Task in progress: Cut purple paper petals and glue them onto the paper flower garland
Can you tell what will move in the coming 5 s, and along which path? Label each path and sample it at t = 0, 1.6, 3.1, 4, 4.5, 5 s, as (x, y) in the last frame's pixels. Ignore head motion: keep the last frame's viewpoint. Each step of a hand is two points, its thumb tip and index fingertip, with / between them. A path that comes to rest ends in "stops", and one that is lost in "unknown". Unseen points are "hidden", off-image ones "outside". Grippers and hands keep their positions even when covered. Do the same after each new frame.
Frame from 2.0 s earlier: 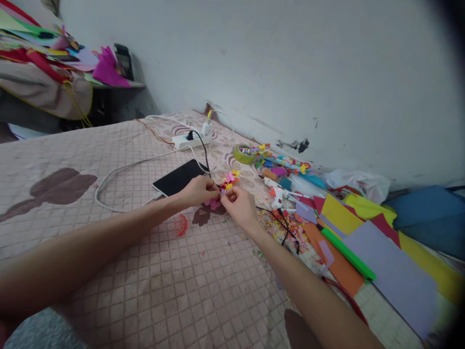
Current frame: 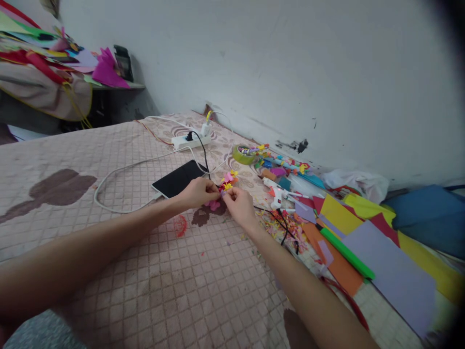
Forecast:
left hand: (220, 197)/(218, 199) (200, 185)/(196, 184) (318, 296)/(308, 267) (313, 251)/(302, 261) (322, 275)/(309, 265) (294, 231)/(286, 226)
right hand: (225, 193)/(224, 201) (315, 245)/(322, 268) (351, 277)/(323, 268) (347, 297)/(322, 259) (340, 299)/(308, 269) (399, 284)/(384, 277)

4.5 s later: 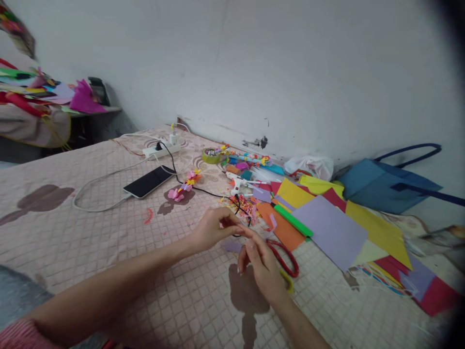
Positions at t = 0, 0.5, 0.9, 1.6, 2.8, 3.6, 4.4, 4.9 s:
left hand: (243, 228)/(240, 227) (226, 203)/(225, 202) (222, 200)/(220, 195) (213, 193)/(221, 193) (199, 180)/(199, 173) (231, 233)/(239, 230) (223, 209)/(222, 211) (228, 220)/(232, 220)
right hand: (249, 240)/(239, 229) (289, 223)/(284, 223) (223, 209)/(220, 200) (225, 190)/(222, 196) (226, 172)/(225, 175) (224, 175)/(222, 175) (248, 172)/(251, 179) (260, 231)/(257, 234)

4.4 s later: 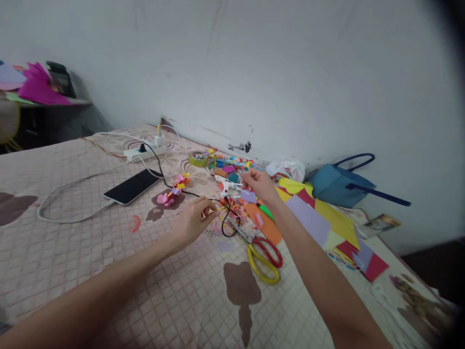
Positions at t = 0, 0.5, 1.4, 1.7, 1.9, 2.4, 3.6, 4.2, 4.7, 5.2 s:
small purple paper piece: (222, 245) (222, 245) (237, 227) (242, 228) (241, 223) (237, 217) (242, 230) stops
left hand: (217, 211)/(216, 213) (223, 221)/(226, 221) (236, 223)/(229, 227) (244, 222)/(238, 224) (240, 223)/(241, 217) (238, 221)/(231, 222) (244, 235)/(237, 234) (244, 232)/(237, 226) (243, 233)/(235, 235) (244, 233)/(235, 237)
right hand: (240, 176)/(242, 182) (250, 229)/(248, 232) (244, 226)/(239, 229) (244, 230)/(243, 225) (243, 229)/(244, 225) (248, 226)/(247, 223) (244, 229)/(245, 234) (243, 230)/(242, 236) (248, 227)/(243, 235) (249, 227)/(244, 236)

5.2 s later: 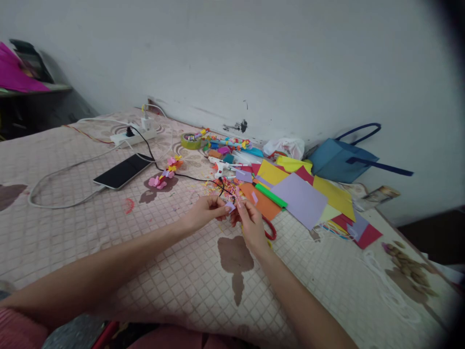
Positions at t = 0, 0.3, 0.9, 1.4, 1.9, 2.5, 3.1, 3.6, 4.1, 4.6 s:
scissors with red and yellow handles: (264, 227) (264, 227) (264, 227) (264, 227) (264, 227) (251, 226) (260, 215) (239, 221) (229, 232) (229, 231)
small purple paper piece: (230, 206) (231, 206) (230, 209) (231, 209) (228, 209) (214, 189) (212, 185) stops
left hand: (233, 209)/(226, 214) (233, 210)/(226, 214) (234, 216)/(227, 217) (232, 206)/(230, 217) (231, 211)/(227, 211) (216, 190)/(211, 192) (213, 184)/(208, 187) (212, 184)/(210, 186) stops
right hand: (239, 203)/(235, 213) (237, 205)/(234, 212) (235, 207)/(235, 214) (236, 207)/(237, 214) (227, 215)/(230, 220) (250, 227)/(256, 219) (257, 217)/(264, 216) (248, 216)/(224, 228) (238, 221)/(217, 245) (237, 219)/(215, 245)

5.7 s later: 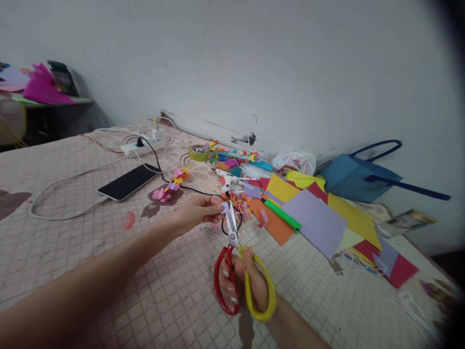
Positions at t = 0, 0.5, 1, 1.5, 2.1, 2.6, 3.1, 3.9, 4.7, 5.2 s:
scissors with red and yellow handles: (240, 262) (237, 265) (237, 265) (281, 229) stops
small purple paper piece: (225, 207) (223, 208) (222, 209) (226, 222) (230, 247) (230, 251) (232, 247) (240, 237) (240, 242) (242, 243)
green utility knife: (282, 215) (282, 215) (282, 215) (282, 215) (282, 215) (284, 215) (300, 216) stops
left hand: (226, 209)/(221, 211) (224, 209)/(219, 211) (221, 209)/(218, 211) (228, 222)/(223, 223) (235, 246)/(227, 252) (235, 249)/(227, 254) (235, 244)/(230, 250) (238, 235)/(239, 238) (237, 245)/(244, 241) (243, 245)/(241, 244)
right hand: (249, 247)/(226, 276) (246, 254)/(225, 277) (245, 252)/(226, 279) (266, 221)/(270, 226) (287, 223)/(288, 222) (290, 223)/(290, 219) (286, 214)/(283, 210) (246, 235)/(240, 245) (245, 239)/(248, 243) (244, 240)/(246, 245)

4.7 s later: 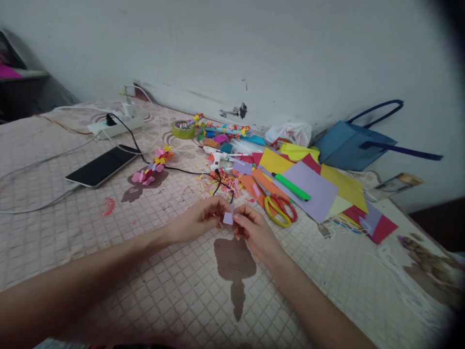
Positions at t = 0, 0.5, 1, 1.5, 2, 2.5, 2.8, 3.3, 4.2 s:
small purple paper piece: (228, 218) (229, 219) (228, 215) (227, 215) (228, 218) (227, 215) (226, 216) (228, 217) (215, 226)
left hand: (225, 221)/(232, 216) (231, 221)/(228, 220) (229, 219)/(226, 218) (228, 218)/(224, 211) (232, 219)/(227, 217) (231, 216)/(225, 220) (230, 215)/(225, 220) (230, 212)/(226, 222) (214, 230)/(214, 229)
right hand: (233, 215)/(236, 219) (232, 216)/(234, 220) (233, 214)/(231, 221) (236, 212)/(232, 222) (232, 217)/(233, 223) (235, 213)/(232, 224) (233, 215)/(230, 223) (232, 215)/(233, 224) (235, 213)/(233, 209)

